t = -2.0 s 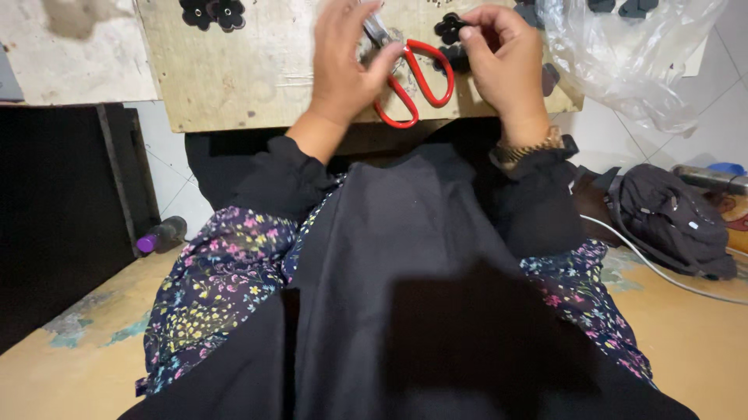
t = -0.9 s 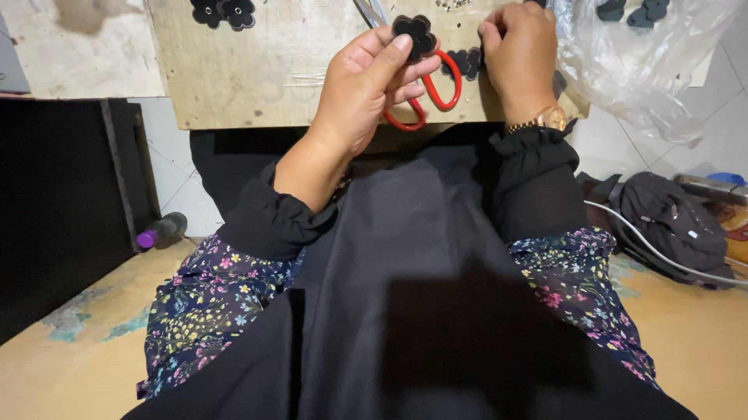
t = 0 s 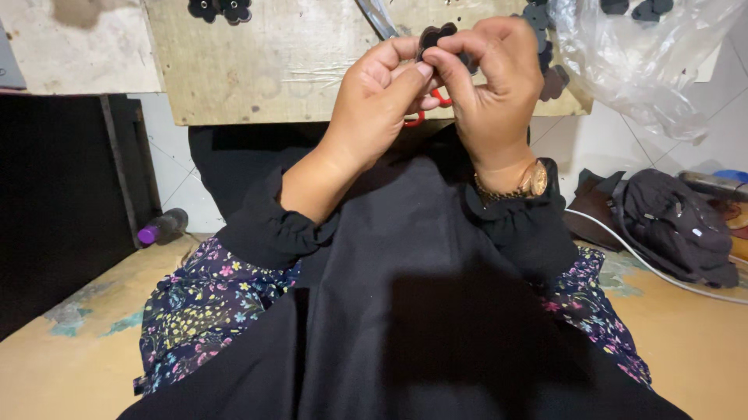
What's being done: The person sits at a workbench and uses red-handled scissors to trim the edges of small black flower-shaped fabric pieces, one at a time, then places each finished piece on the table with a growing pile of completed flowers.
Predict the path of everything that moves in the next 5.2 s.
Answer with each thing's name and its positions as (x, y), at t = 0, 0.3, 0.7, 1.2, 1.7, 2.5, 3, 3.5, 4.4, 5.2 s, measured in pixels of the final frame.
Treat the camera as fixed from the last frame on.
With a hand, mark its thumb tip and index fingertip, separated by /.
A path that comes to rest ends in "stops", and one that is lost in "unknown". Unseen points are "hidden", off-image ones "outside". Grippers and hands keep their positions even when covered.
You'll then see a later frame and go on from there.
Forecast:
black fabric flower: (437, 40) (432, 40) (430, 46) (438, 49) (420, 35) (217, 13) hidden hidden hidden hidden
black fabric flower: hidden hidden hidden hidden hidden (480, 55) (467, 57) (479, 34) (446, 59) (409, 44)
left hand: (424, 65)/(435, 48) (421, 62)/(432, 45) (418, 67)/(430, 49) (421, 67)/(431, 46) (405, 55)/(413, 37) outside (315, 19)/(288, 7) (455, 58)/(455, 17) (432, 64)/(429, 55) (406, 49)/(404, 43)
right hand: (436, 52)/(451, 44) (441, 53)/(446, 44) (436, 54)/(442, 51) (441, 53)/(471, 34) (479, 35)/(486, 11) (478, 53)/(476, 27) (470, 46)/(466, 33) (495, 22)/(495, 14) (463, 29)/(465, 13) (468, 47)/(480, 37)

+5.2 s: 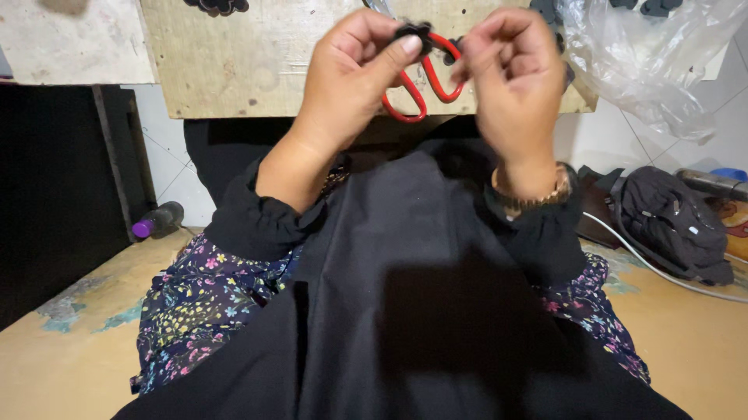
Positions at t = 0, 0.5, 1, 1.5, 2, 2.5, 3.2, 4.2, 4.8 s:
red-handled scissors: (406, 49) (406, 49) (406, 49) (406, 49) (406, 49) (406, 49) (406, 49) (404, 48) (367, 64)
black fabric flower: (413, 36) (406, 38) (412, 44) (414, 40) (416, 46) (418, 42) (426, 50) (216, 8) hidden
left hand: (409, 42)/(407, 35) (394, 50)/(401, 31) (396, 57)/(402, 42) (405, 61)/(414, 44) (404, 62)/(416, 51) (404, 61)/(418, 50) (414, 67)/(422, 47) outside outside

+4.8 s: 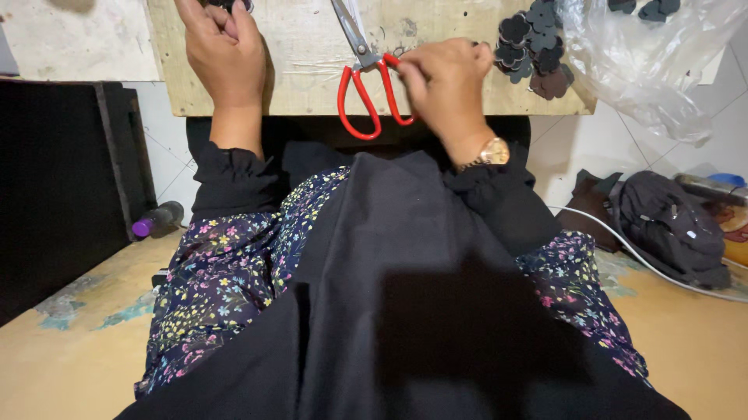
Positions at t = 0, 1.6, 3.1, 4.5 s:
black fabric flower: hidden (399, 33) (407, 45) (408, 52)
left hand: outside (387, 47)/(398, 39) (399, 64)/(408, 53) (382, 55)/(399, 47)
right hand: (400, 59)/(400, 58) outside (415, 55)/(418, 54) (444, 47)/(446, 32)

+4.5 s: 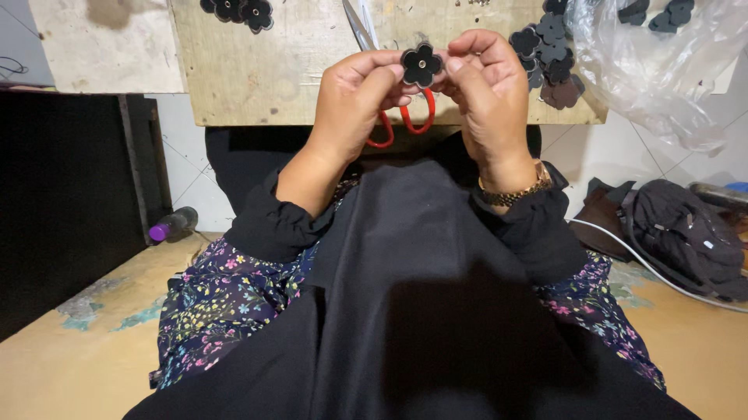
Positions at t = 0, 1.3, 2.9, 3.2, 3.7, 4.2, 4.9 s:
black fabric flower: (421, 64) (223, 24) hidden hidden hidden hidden hidden
black fabric flower: hidden (472, 65) (415, 54) (420, 53) (420, 55) (424, 52) (332, 32)
left hand: (395, 67)/(412, 59) outside (405, 69)/(415, 53) (412, 69)/(420, 57) (412, 71)/(419, 62) (409, 70)/(419, 63) (327, 17)/(332, 8)
right hand: (456, 60)/(458, 45) (452, 60)/(470, 33) outside (430, 59)/(439, 52) (426, 62)/(434, 59) (427, 73)/(430, 61) (544, 34)/(546, 25)

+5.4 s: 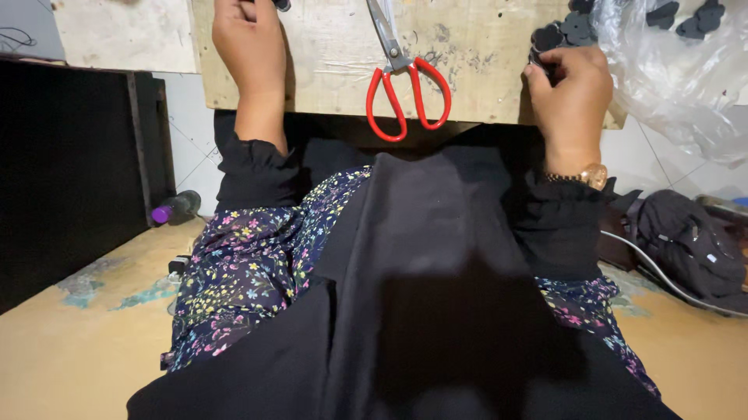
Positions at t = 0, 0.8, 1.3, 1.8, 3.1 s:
black fabric flower: (541, 61) (475, 52) (434, 49) (460, 17) (452, 43)
left hand: outside (467, 72)/(470, 33) (416, 47)/(437, 44) (443, 20)/(455, 22) (436, 60)/(449, 51)
right hand: (524, 59)/(539, 42) (489, 62)/(495, 55) outside outside (458, 56)/(487, 44)

